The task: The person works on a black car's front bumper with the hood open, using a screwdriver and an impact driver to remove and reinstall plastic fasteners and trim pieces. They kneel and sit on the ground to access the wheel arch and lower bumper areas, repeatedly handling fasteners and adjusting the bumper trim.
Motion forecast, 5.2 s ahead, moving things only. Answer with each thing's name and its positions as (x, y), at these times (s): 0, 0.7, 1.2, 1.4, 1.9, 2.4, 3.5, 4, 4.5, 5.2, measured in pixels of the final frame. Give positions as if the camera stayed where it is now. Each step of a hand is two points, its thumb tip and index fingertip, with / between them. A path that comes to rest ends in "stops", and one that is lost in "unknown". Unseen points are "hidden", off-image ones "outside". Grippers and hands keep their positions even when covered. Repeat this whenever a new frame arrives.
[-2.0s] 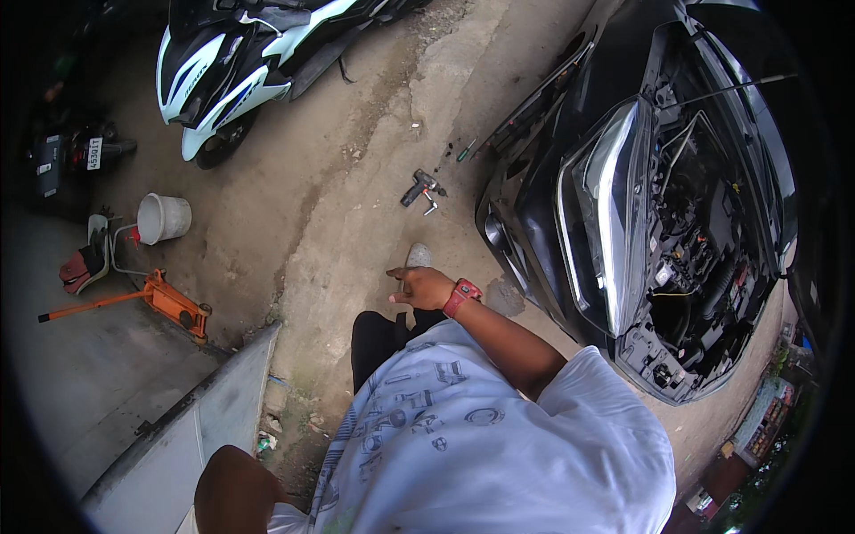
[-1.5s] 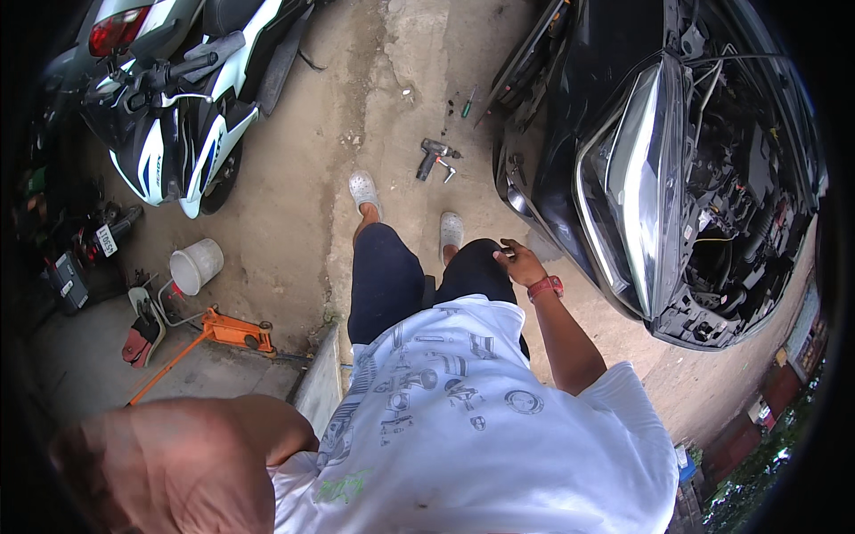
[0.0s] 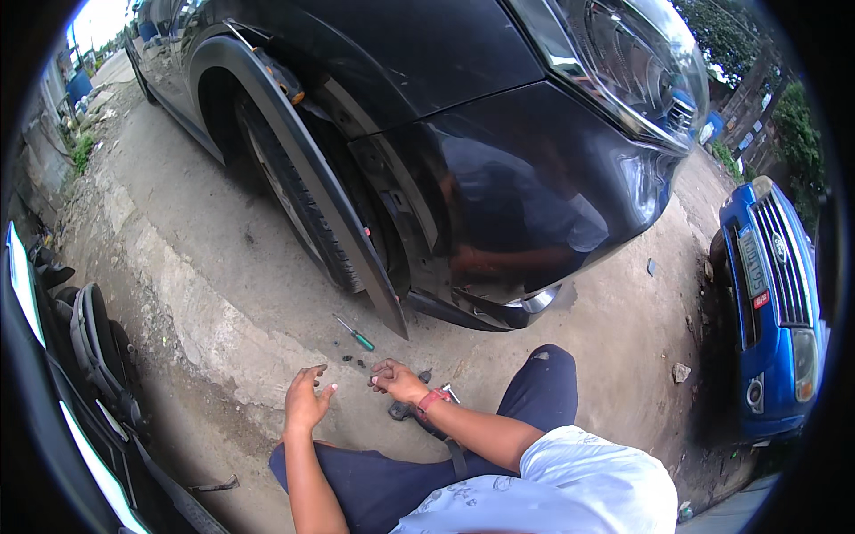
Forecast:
black plastic push clip: (374, 380) (396, 395) (392, 393) (396, 393) (388, 387) (369, 380) (423, 390) (425, 399) (427, 397) (368, 362)
left hand: (338, 391)/(327, 371) (397, 401)/(396, 392) (390, 397)/(386, 390) (393, 396)/(390, 390) (384, 388)/(382, 384) (363, 380)/(362, 375) (419, 397)/(416, 392) (425, 405)/(419, 399) (430, 405)/(421, 401) (365, 369)/(361, 357)
right hand: (374, 379)/(374, 375) (403, 393)/(400, 390) (394, 393)/(393, 389) (401, 392)/(399, 389) (398, 387)/(394, 382) (683, 249)/(663, 226) (456, 386)/(459, 364) (430, 400)/(424, 395) (429, 391)/(421, 393) (405, 353)/(410, 344)

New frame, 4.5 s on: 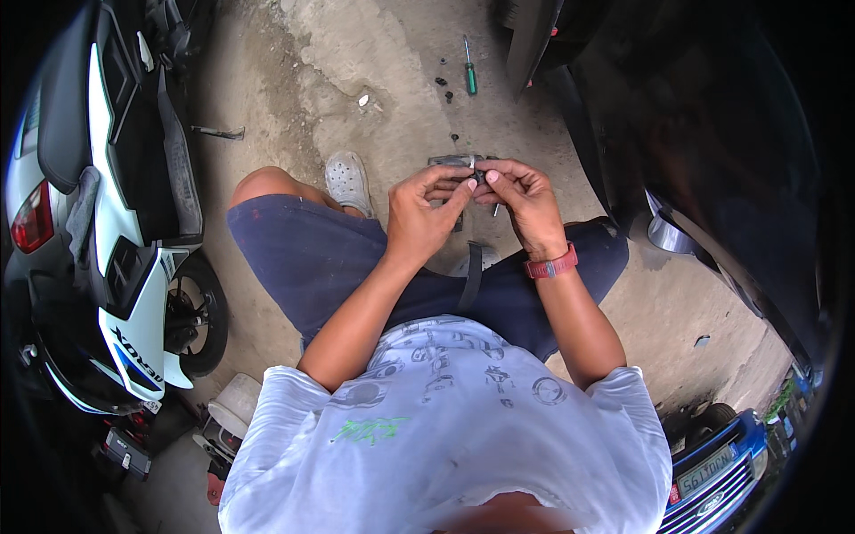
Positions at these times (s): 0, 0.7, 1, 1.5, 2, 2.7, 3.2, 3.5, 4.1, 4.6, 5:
black wheel arch trim: (532, 33) (532, 33) outside outside outside hidden hidden hidden hidden hidden hidden
black plastic push clip: (478, 176) (453, 75) outside hidden hidden hidden hidden hidden hidden hidden hidden
left hand: (472, 185)/(467, 173) (442, 81)/(449, 63) outside unknown
right hand: (486, 173)/(477, 167) (505, 105)/(521, 103) (506, 27)/(563, 32) (407, 16)/(517, 11) (355, 3)/outside (338, 14)/outside (342, 23)/(380, 16) (350, 32)/(373, 15) (419, 38)/(439, 23) (429, 40)/(496, 7) (538, 156)/(599, 174)

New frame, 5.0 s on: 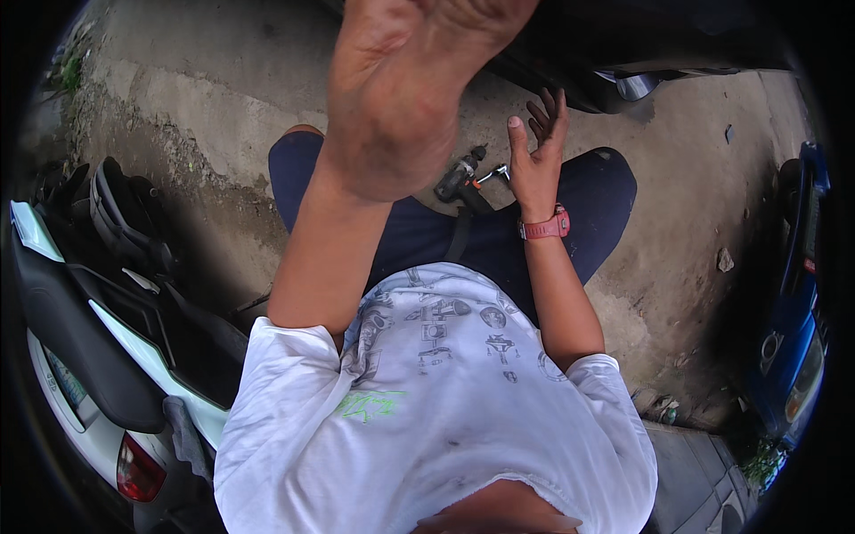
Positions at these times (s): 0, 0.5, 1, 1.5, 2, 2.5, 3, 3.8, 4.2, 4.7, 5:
black plastic push clip: hidden (437, 161) (445, 155) (393, 121) (396, 139) (402, 291) (747, 456) hidden hidden hidden hidden
left hand: outside (299, 63)/(305, 64) (316, 77)/(323, 75) (383, 124)/(388, 113) (390, 143)/(392, 137) (392, 311)/(388, 291) unknown
right hand: (510, 119)/(556, 93) (446, 160)/(450, 152) (440, 163)/(446, 153) (389, 127)/(398, 117) (398, 139)/(399, 141) (404, 299)/(407, 286) unknown

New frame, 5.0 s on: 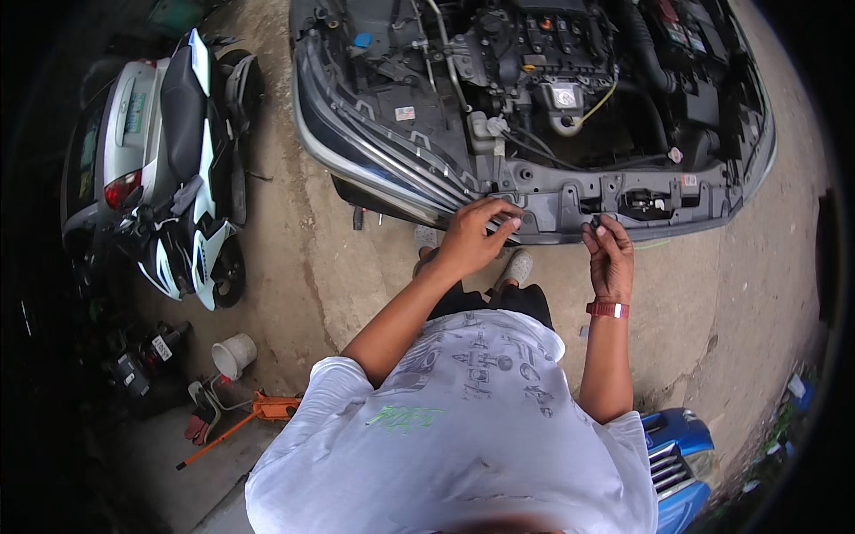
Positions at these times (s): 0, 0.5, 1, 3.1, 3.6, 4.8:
black plastic push clip: (596, 222) (568, 196) (612, 193) (582, 192) hidden hidden
left hand: (516, 223)/(516, 214) (537, 248)/(532, 236) (550, 214)/(553, 189) (561, 195)/(560, 184) (550, 244)/(546, 222) (380, 437)/(385, 422)
right hand: (600, 232)/(601, 220) (577, 199)/(572, 186) (615, 195)/(613, 184) (582, 193)/(587, 187) (580, 185)/(589, 178) (460, 386)/(470, 367)

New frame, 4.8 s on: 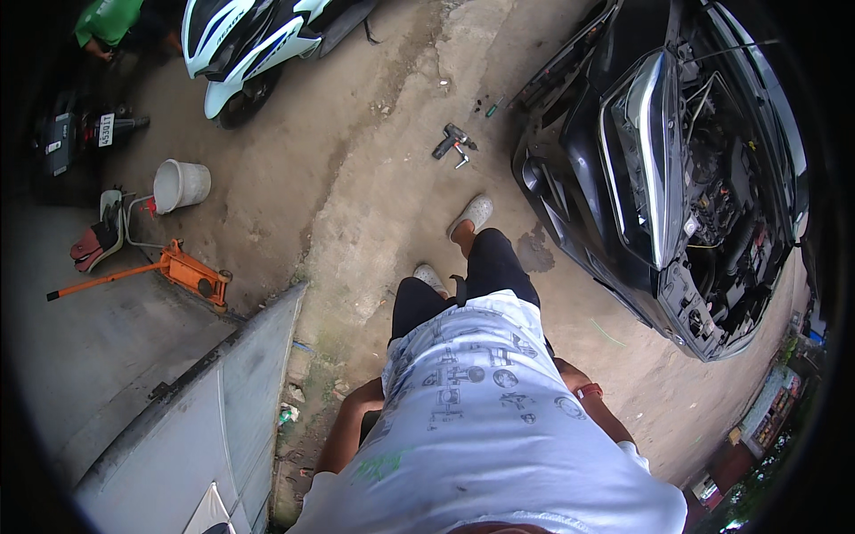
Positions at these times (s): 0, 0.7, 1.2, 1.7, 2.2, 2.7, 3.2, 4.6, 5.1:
black plastic push clip: (477, 108) (477, 108) (477, 108) (477, 108) (478, 111) (484, 118) hidden (452, 60) (474, 251)
black plastic push clip: (478, 101) (478, 101) (478, 101) (478, 101) (478, 101) (478, 101) (478, 101) (411, 88) hidden
left hand: (403, 396)/(402, 378) (367, 268)/(359, 264) (269, 99)/(275, 111) (420, 113)/(422, 109) (440, 115)/(440, 113) (438, 110)/(437, 109) (438, 111)/(439, 109) (437, 60)/(436, 72) (472, 241)/(471, 242)
right hand: (535, 377)/(538, 362) (527, 274)/(527, 275) (407, 227)/(414, 239) (454, 123)/(464, 128) (477, 122)/(481, 123) (476, 125)/(480, 127) (476, 113)/(481, 116) (434, 70)/(439, 63) (466, 249)/(471, 248)

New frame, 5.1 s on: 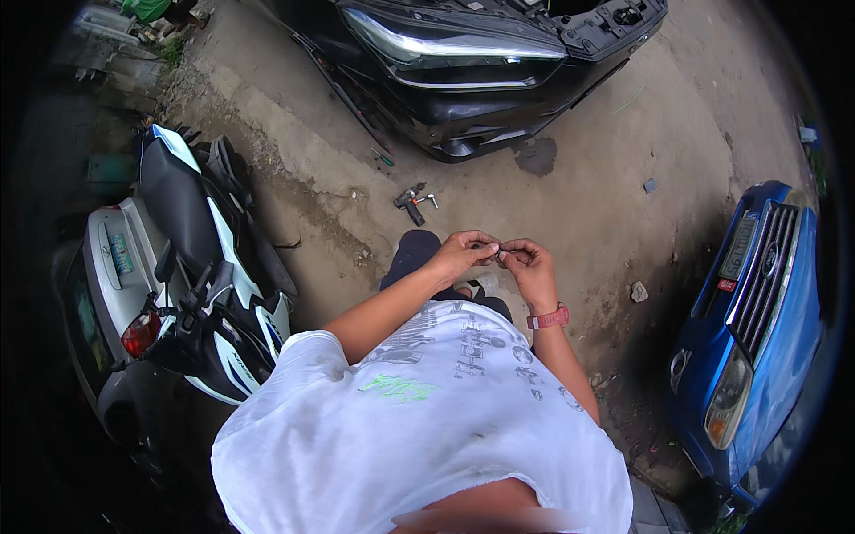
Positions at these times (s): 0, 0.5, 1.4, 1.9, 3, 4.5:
black plastic push clip: (501, 252) (578, 178) (662, 9) outside outside hidden
black plastic push clip: hidden hidden (547, 90) (577, 83) (573, 94) (605, 78)
left hand: (495, 245)/(496, 243) (561, 185)/(560, 184) (576, 43)/(577, 49) (601, 40)/(599, 46) (593, 48)/(591, 53) (628, 41)/(623, 41)
right hand: (499, 253)/(501, 248) (568, 192)/(568, 187) (662, 25)/(662, 25) (640, 2)/(638, 1) (639, 1)/outside (635, 39)/(630, 36)

